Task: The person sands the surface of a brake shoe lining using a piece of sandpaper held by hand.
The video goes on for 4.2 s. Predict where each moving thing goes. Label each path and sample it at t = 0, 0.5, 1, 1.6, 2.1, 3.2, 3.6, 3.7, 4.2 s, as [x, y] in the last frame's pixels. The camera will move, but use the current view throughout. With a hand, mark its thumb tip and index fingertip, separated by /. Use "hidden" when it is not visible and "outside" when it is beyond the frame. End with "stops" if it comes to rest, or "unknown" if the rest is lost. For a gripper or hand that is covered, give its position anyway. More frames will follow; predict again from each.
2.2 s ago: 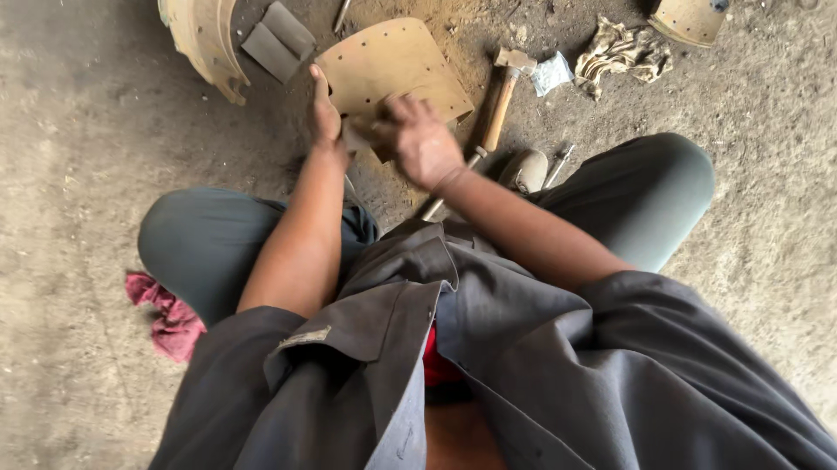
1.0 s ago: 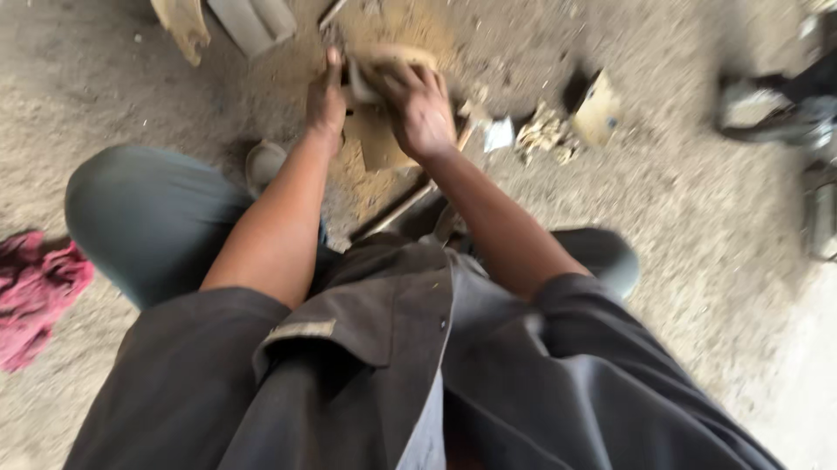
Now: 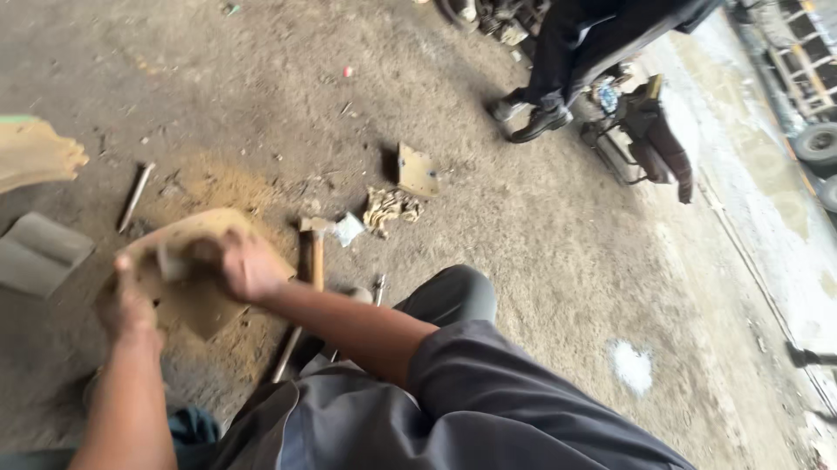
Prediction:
tan curved brake shoe with rivet holes: [203, 265] [209, 263] [259, 274] [232, 277] [226, 248] [194, 260] [187, 261] [187, 261] [182, 256]
folded gray sandpaper piece: [186, 261] [194, 287] [192, 295] [183, 292] [230, 233] [155, 276] [142, 278] [143, 279] [136, 274]
left hand: [119, 255]/[136, 256] [128, 257]/[138, 264] [377, 215]/[361, 215] [347, 197]/[330, 201] [153, 234]/[156, 242] [144, 252]/[141, 244] [128, 254]/[126, 245] [128, 254]/[128, 247] [119, 250]/[121, 242]
right hand: [221, 274]/[197, 254] [227, 307]/[196, 274] [215, 310]/[205, 289] [198, 301]/[175, 272] [233, 264]/[226, 237] [297, 364]/[303, 351] [290, 360]/[292, 348] [286, 366]/[288, 356] [276, 405]/[264, 404]

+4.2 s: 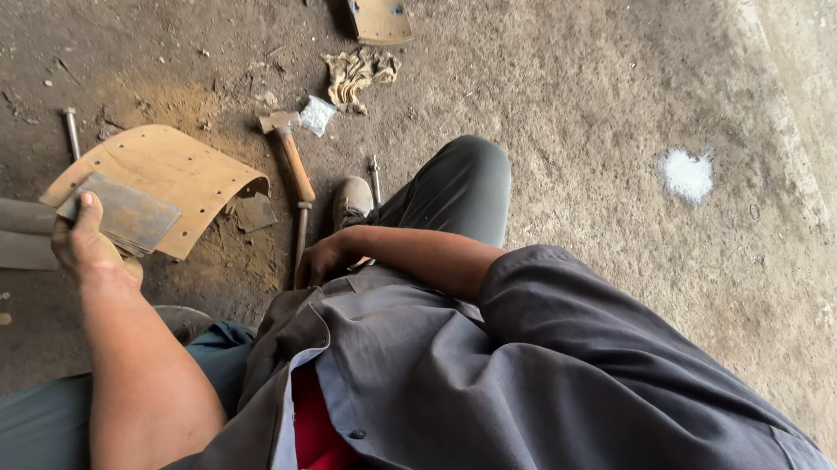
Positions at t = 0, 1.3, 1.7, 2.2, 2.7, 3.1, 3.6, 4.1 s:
tan curved brake shoe with rivet holes: [157, 185] [196, 196] [191, 211] [198, 203] [199, 179] [199, 178] [205, 191] [202, 183]
folded gray sandpaper piece: [122, 214] [150, 234] [141, 202] [140, 180] [125, 189] [126, 178] [140, 221] [145, 216]
left hand: [89, 195]/[88, 187] [77, 232]/[106, 208] [69, 231]/[103, 234] [67, 241]/[98, 213] [78, 208]/[124, 191] [87, 212]/[111, 188] [74, 245]/[106, 195] [74, 244]/[110, 190]
right hand: [315, 296]/[306, 298] [148, 271]/[96, 224] [148, 233]/[106, 195] [137, 217]/[97, 178] [130, 209]/[83, 176] [162, 208]/[119, 186] [158, 243]/[106, 223] [168, 254]/[115, 220]

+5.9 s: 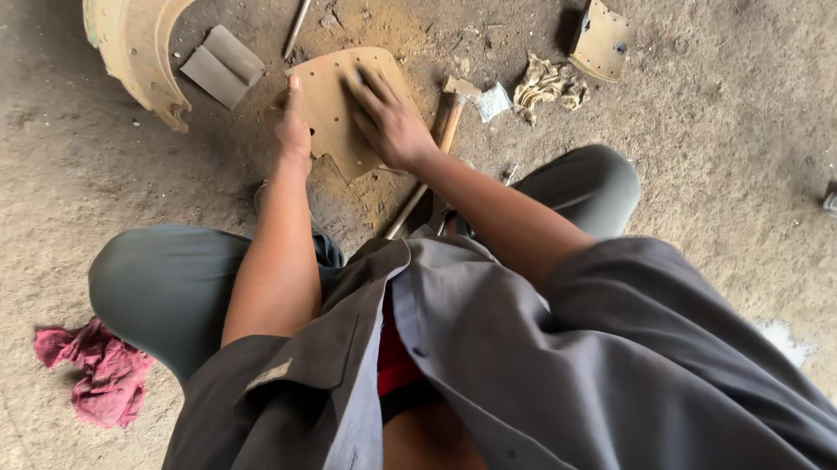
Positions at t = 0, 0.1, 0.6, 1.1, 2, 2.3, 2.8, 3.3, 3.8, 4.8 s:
tan curved brake shoe with rivet holes: [351, 110] [345, 103] [356, 124] [355, 127] [348, 133] [353, 134] [358, 139] [341, 150] [350, 114] [362, 121]
folded gray sandpaper piece: [366, 91] [383, 126] [398, 142] [398, 142] [394, 148] [399, 147] [395, 165] [357, 153] hidden hidden
left hand: [292, 79]/[303, 81] [283, 76]/[296, 76] [303, 88]/[309, 89] [303, 91]/[311, 97] [295, 102]/[295, 109] [299, 102]/[305, 107] [308, 108]/[296, 116] [305, 111]/[292, 124] [295, 81]/[278, 86] [281, 96]/[279, 104]
right hand: [359, 116]/[351, 72] [384, 152]/[372, 109] [394, 164]/[389, 121] [390, 165]/[388, 118] [373, 179]/[382, 125] [379, 179]/[386, 126] [380, 198]/[379, 148] [359, 182]/[350, 137] [379, 122]/[373, 82] [361, 96]/[349, 59]

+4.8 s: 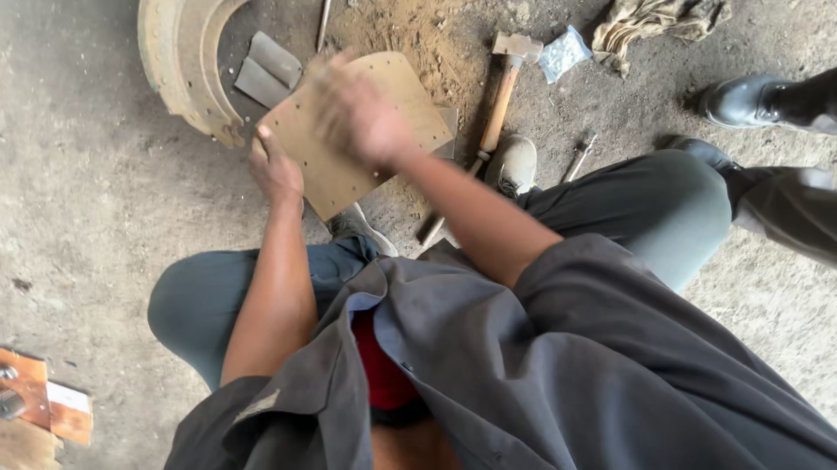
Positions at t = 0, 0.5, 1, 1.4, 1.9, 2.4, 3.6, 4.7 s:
left hand: [263, 129]/[274, 130] [263, 118]/[274, 119] [267, 121]/[288, 122] [266, 124]/[290, 116] [241, 131]/[287, 117] [236, 136]/[292, 123] [290, 105]/[313, 105] [252, 141]/[298, 129]
right hand: [343, 107]/[322, 74] [326, 177]/[301, 134] [347, 174]/[325, 138] [395, 99]/[399, 61] [407, 73]/[405, 63] [418, 83]/[415, 62] [383, 145]/[396, 105] [363, 192]/[348, 165]

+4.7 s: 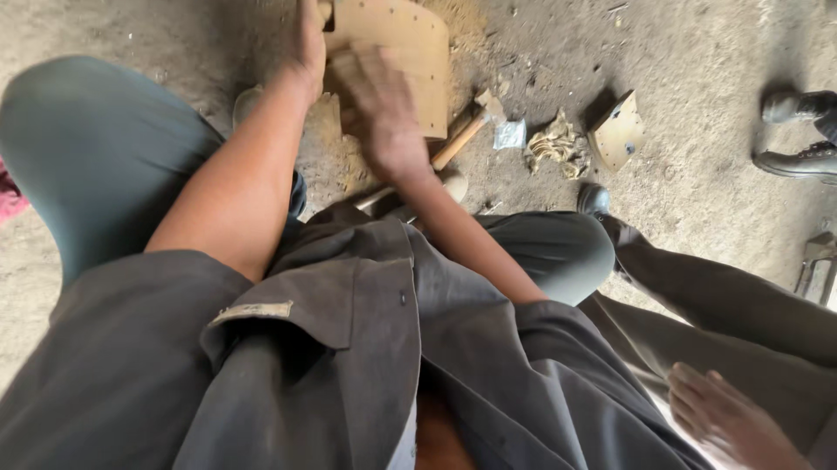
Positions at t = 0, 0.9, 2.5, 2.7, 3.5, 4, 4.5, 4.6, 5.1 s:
tan curved brake shoe with rivet holes: [386, 65] [396, 79] hidden [368, 41] [369, 38] [361, 43] [371, 41] [369, 41] [366, 52]
folded gray sandpaper piece: hidden hidden [386, 71] [383, 70] [360, 61] [436, 97] [450, 74] [445, 73] [427, 81]
right hand: [375, 124]/[378, 89] [388, 66]/[376, 27] [369, 110]/[373, 55] [369, 106]/[375, 54] [345, 94]/[355, 35] [451, 84]/[449, 86] [462, 45]/[455, 35] [448, 57]/[445, 43] [438, 66]/[438, 53]

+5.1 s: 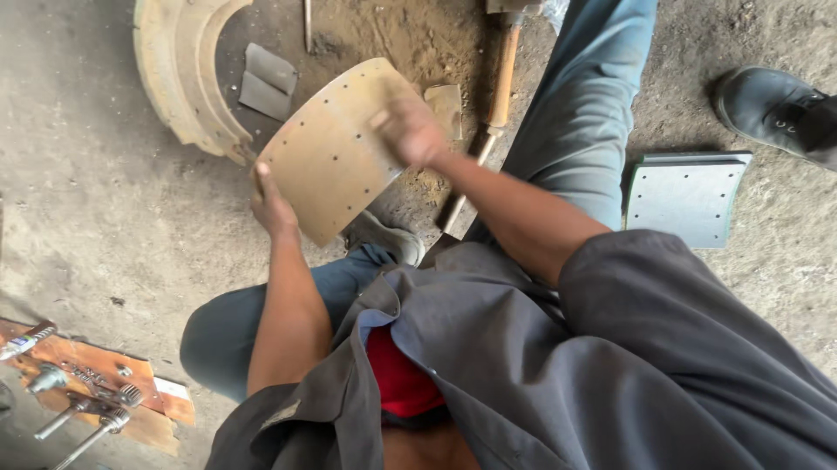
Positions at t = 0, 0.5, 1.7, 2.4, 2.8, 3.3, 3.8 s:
tan curved brake shoe with rivet holes: [337, 150] [338, 145] [330, 125] [337, 148] [335, 142] [332, 148] [340, 146]
folded gray sandpaper piece: [388, 131] hidden [291, 155] [302, 163] [290, 204] [301, 192] [298, 203]
left hand: [260, 161]/[263, 156] [271, 155]/[274, 152] [249, 157]/[273, 151] [277, 147]/[298, 139] [251, 148]/[296, 133] [251, 164]/[287, 135] [260, 164]/[307, 134]
right hand: [382, 116]/[383, 98] [381, 99]/[375, 83] [316, 204]/[286, 172] [315, 206]/[299, 149] [315, 240]/[294, 194] [307, 208]/[283, 178] [306, 221]/[282, 192]

